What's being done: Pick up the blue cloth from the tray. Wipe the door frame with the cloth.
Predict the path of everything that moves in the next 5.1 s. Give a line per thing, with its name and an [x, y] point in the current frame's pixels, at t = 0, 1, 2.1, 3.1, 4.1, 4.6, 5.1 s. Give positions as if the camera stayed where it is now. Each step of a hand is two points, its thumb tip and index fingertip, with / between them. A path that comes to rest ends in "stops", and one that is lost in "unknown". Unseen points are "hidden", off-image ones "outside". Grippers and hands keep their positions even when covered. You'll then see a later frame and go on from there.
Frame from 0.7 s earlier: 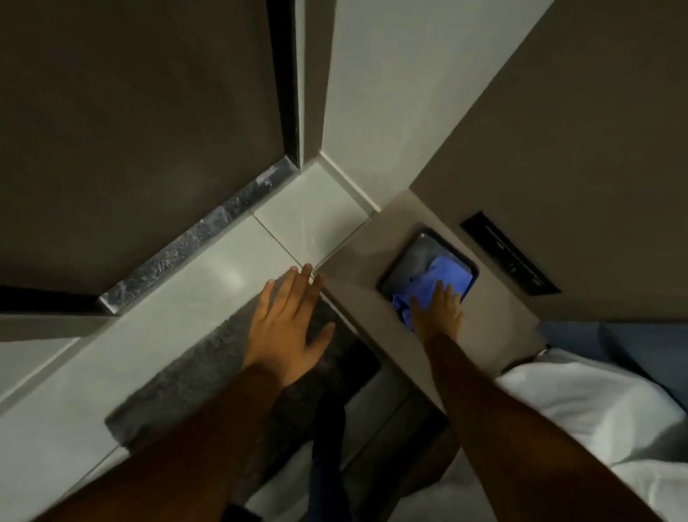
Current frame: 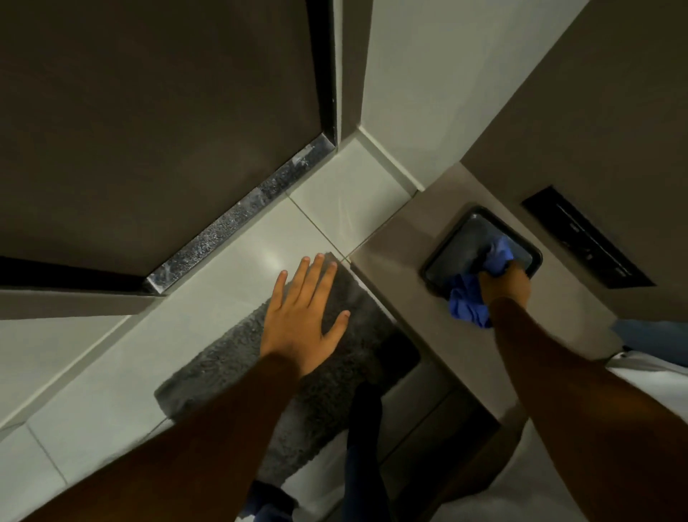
blue cloth: [480, 282] hidden hidden hidden hidden outside hidden

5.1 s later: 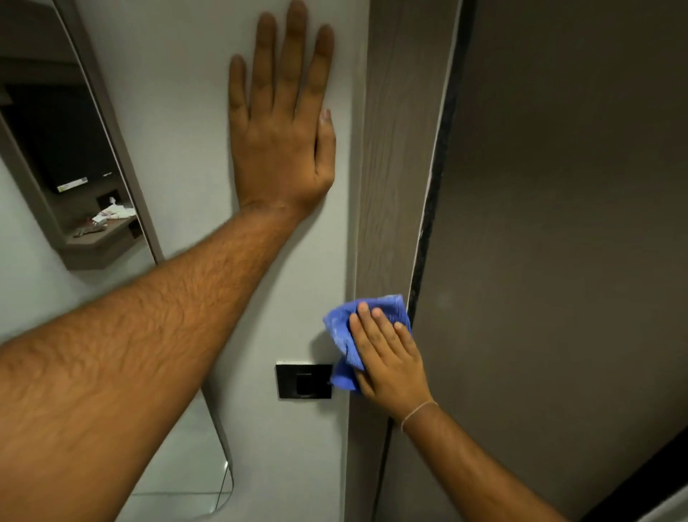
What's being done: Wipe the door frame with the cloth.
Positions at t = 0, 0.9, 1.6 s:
blue cloth: [363, 336] [450, 82] outside
left hand: [318, 105]/[308, 33] [341, 98]/[319, 17] outside/[566, 507]
right hand: [356, 349]/[356, 310] [431, 101]/outside outside

